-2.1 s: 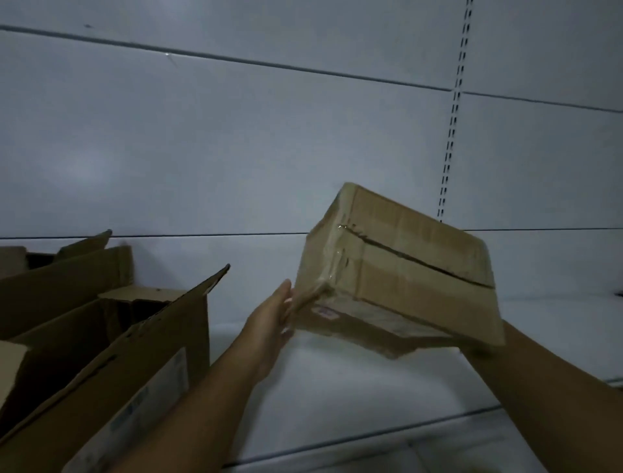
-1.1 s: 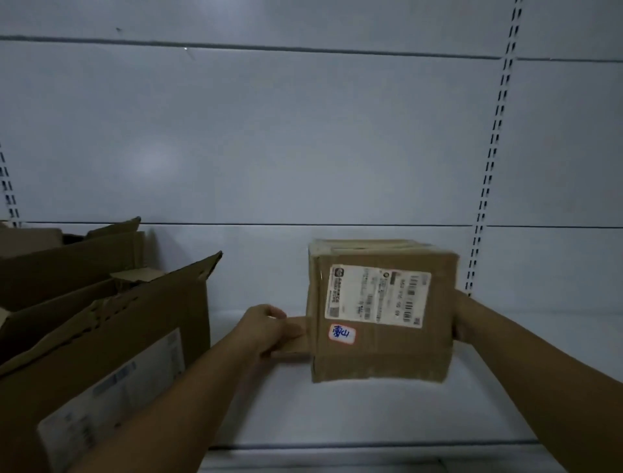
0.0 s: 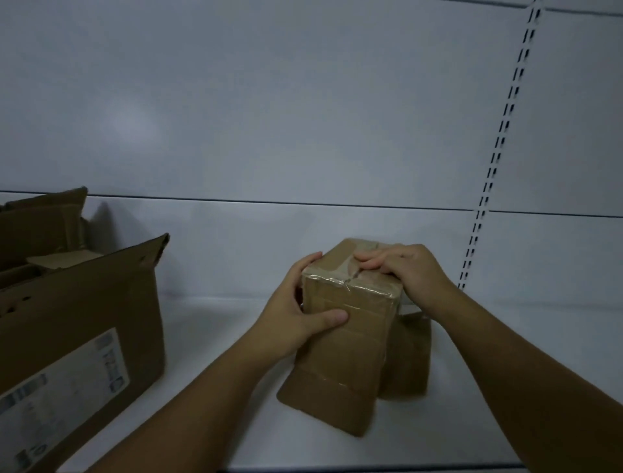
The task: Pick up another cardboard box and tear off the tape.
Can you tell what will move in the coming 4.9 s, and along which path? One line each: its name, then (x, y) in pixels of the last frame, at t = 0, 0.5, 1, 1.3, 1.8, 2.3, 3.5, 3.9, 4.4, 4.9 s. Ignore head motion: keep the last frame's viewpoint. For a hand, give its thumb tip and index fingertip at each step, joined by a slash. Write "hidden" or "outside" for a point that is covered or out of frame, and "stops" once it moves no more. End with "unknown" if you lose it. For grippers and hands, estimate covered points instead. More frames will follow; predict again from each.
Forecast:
small cardboard box: (355, 332) (354, 334) (356, 326) (361, 333) (361, 335) (356, 329) (371, 336) (370, 338) (370, 332) (366, 343)
strip of clear packing tape: (352, 268) (352, 270) (352, 270) (352, 281) (352, 284) (356, 283) (344, 266) (342, 269) (349, 274) (346, 282)
left hand: (349, 317)/(326, 255) (302, 280)/(306, 282) (246, 257)/(256, 261) (302, 261)/(295, 313) (305, 279)/(288, 317) (286, 272)/(276, 297) (367, 338)/(365, 292) (354, 318)/(349, 307) (353, 275)/(347, 275) (345, 263)/(331, 228)
right hand: (376, 262)/(358, 264) (382, 260)/(365, 268) (382, 265)/(364, 266) (382, 268)/(363, 278) (385, 271)/(362, 277) (382, 268)/(360, 277) (377, 271)/(355, 267) (380, 289)/(350, 274) (373, 294)/(350, 278) (382, 274)/(367, 280)

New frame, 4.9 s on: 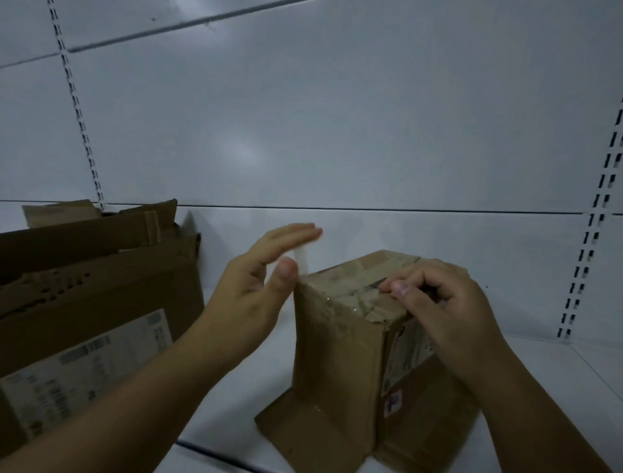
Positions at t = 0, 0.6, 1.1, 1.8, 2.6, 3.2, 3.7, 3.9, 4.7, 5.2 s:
small cardboard box: (370, 361) (360, 368) (352, 367) (354, 363) (345, 368) (348, 378) (352, 379) (349, 379) (347, 376) (349, 369)
strip of clear packing tape: (360, 291) (376, 289) (340, 284) (322, 278) (317, 282) (338, 281) (334, 283) (326, 285) (340, 283) (358, 284)
left hand: (311, 262)/(329, 229) (363, 359)/(347, 274) (358, 364)/(344, 271) (365, 363)/(344, 267) (357, 358)/(339, 267) (367, 358)/(339, 270) (368, 362)/(345, 274) (363, 356)/(342, 269) (365, 361)/(342, 269) (361, 357)/(343, 270)
right hand: (392, 283)/(384, 290) (414, 299)/(400, 297) (367, 309)/(356, 305) (341, 304)/(328, 292) (347, 317)/(326, 259) (341, 322)/(357, 325) (343, 316)/(342, 317) (316, 327)/(308, 277) (336, 330)/(338, 331) (339, 213)/(355, 190)

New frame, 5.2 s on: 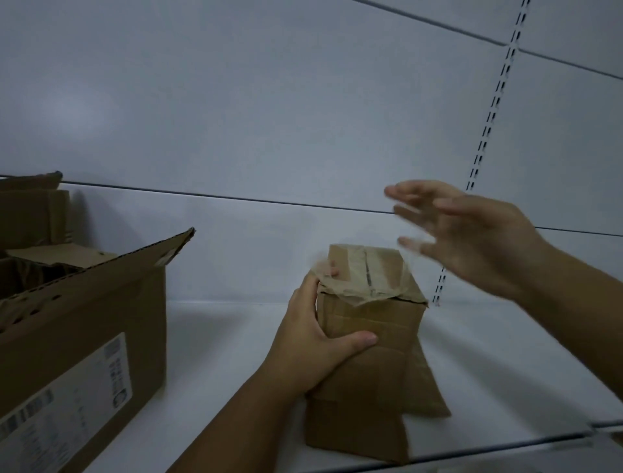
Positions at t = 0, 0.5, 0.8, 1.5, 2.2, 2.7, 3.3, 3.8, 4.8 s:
small cardboard box: (370, 351) (369, 358) (373, 346) (375, 339) (369, 337) (383, 336) (391, 344) (437, 352) (446, 345)
strip of clear packing tape: (367, 276) (340, 277) (361, 273) (358, 272) (365, 273) (374, 271) (370, 263) (394, 280) (398, 282)
left hand: (381, 338)/(346, 264) (385, 336)/(343, 260) (385, 343)/(343, 261) (357, 302)/(349, 269) (350, 302)/(336, 296) (371, 305)/(374, 283) (384, 298)/(359, 263) (443, 309)/(385, 254) (427, 307)/(405, 256)
right hand: (417, 216)/(393, 194) (328, 268)/(346, 284) (364, 275)/(377, 290) (350, 273)/(372, 292) (364, 250)/(383, 271) (438, 215)/(398, 234) (376, 259)/(386, 278) (377, 258)/(398, 284) (375, 260)/(398, 276)

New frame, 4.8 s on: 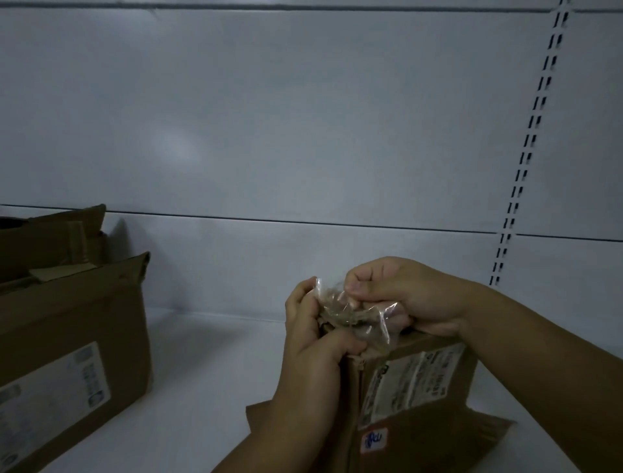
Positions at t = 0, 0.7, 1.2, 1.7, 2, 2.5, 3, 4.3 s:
small cardboard box: (394, 400) (359, 370) (323, 364) (313, 345) (301, 356) (304, 356) (305, 350) (302, 366)
strip of clear packing tape: (358, 314) (392, 261) (412, 277) (345, 281) (390, 293) (430, 294) (371, 290) (361, 301)
left hand: (375, 349)/(363, 285) (303, 323)/(323, 299) (266, 331)/(283, 323) (328, 301)/(330, 280) (332, 285)/(344, 270) (327, 293)/(351, 274) (330, 290)/(354, 270) (334, 291)/(349, 279)
right hand: (336, 287)/(357, 307) (408, 227)/(407, 240) (478, 197)/(468, 224) (332, 247)/(360, 263) (362, 301)/(372, 285) (411, 232)/(402, 256) (362, 333)/(376, 320) (367, 335)/(359, 324)

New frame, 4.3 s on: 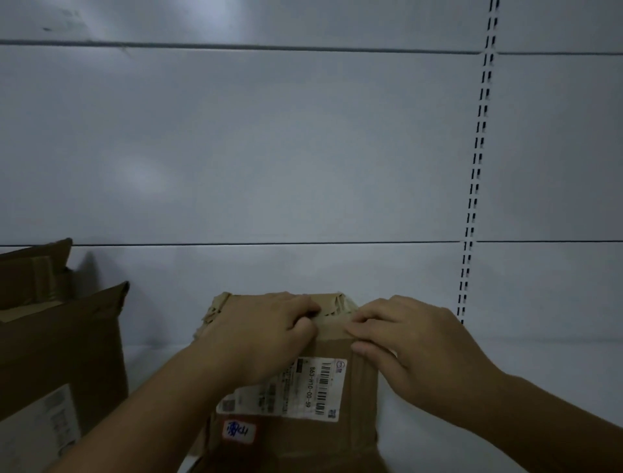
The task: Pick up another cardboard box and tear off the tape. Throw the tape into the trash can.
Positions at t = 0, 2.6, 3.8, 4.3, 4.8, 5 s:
small cardboard box: (292, 385) (261, 382) (246, 384) (247, 370) stops
strip of clear packing tape: (346, 312) (367, 347) (380, 364) (443, 286) (441, 281) (390, 259)
left hand: (319, 305)/(332, 293) (257, 366)/(304, 312) (276, 341)/(299, 324) (309, 379)/(336, 279) (407, 233)/(449, 243) (368, 230)/(376, 219)
right hand: (354, 344)/(345, 336) (373, 263)/(372, 284) (358, 333)/(366, 350) (447, 270)/(446, 263) (414, 286)/(400, 273) (468, 308)/(481, 208)

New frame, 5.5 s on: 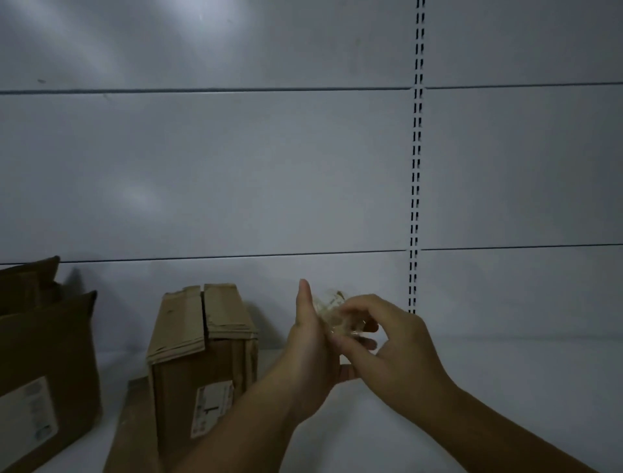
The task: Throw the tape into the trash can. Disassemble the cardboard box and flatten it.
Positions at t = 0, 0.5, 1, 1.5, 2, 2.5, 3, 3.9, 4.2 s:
strip of clear packing tape: (336, 312) (348, 351) outside outside outside outside outside outside hidden
left hand: (306, 279)/(374, 306) (359, 343)/(372, 331) outside outside outside outside outside (254, 333)/(259, 288) (192, 345)/(178, 306)
right hand: (330, 333)/(332, 319) (365, 342)/(366, 337) outside outside outside outside outside (303, 385)/(314, 315) (212, 337)/(226, 318)

